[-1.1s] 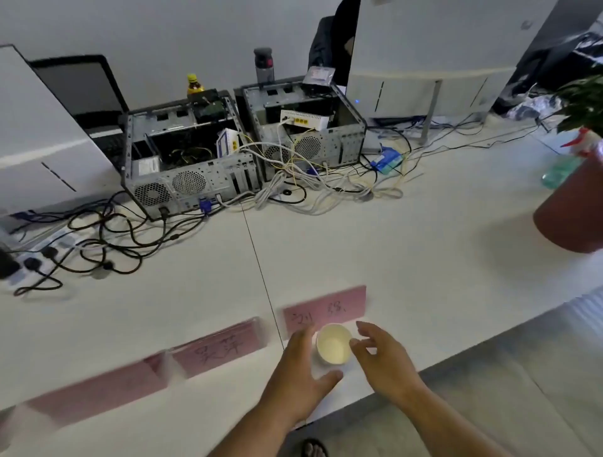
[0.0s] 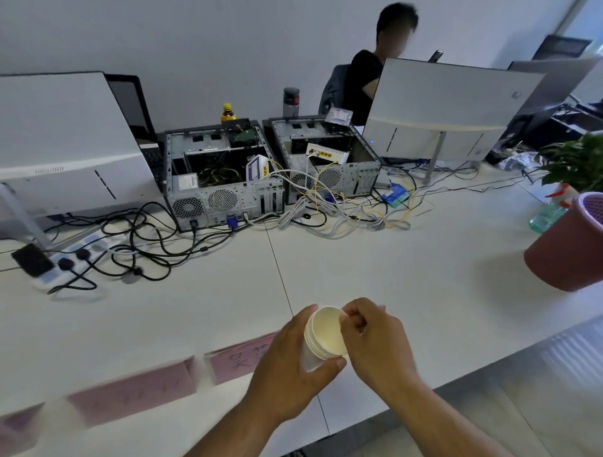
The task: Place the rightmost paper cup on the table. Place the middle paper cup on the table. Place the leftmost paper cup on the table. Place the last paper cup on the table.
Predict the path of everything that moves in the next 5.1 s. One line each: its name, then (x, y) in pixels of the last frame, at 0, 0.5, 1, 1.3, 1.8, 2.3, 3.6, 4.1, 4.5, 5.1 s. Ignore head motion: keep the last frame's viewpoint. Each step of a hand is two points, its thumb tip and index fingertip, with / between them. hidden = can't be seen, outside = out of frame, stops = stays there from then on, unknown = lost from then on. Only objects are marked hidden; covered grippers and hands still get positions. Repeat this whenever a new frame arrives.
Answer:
white paper cup: (329, 331) (337, 282) (333, 296) (333, 296) (333, 296) (333, 296) (333, 296) (333, 296) (333, 296) hidden
white paper cup: hidden (282, 294) (275, 292) (263, 291) (205, 316) (240, 311) hidden (238, 319) stops
white paper cup: hidden hidden hidden hidden (182, 349) (145, 328) (47, 340) (147, 339) (121, 346) (68, 361)
white paper cup: (315, 351) (275, 309) (267, 306) (251, 306) (166, 364) (119, 348) outside outside outside outside
left hand: (345, 357)/(327, 311) (299, 311)/(274, 273) (293, 309)/(262, 271) (285, 307)/(249, 268) (201, 364)/(167, 310) (151, 350)/(123, 298) outside outside outside outside
right hand: (347, 313)/(341, 313) (357, 274)/(352, 274) (337, 272)/(342, 269) (269, 272)/(271, 275) (235, 292)/(227, 294) (260, 304)/(255, 302) (56, 325)/(53, 329) (155, 329)/(156, 328) outside/(18, 339) outside

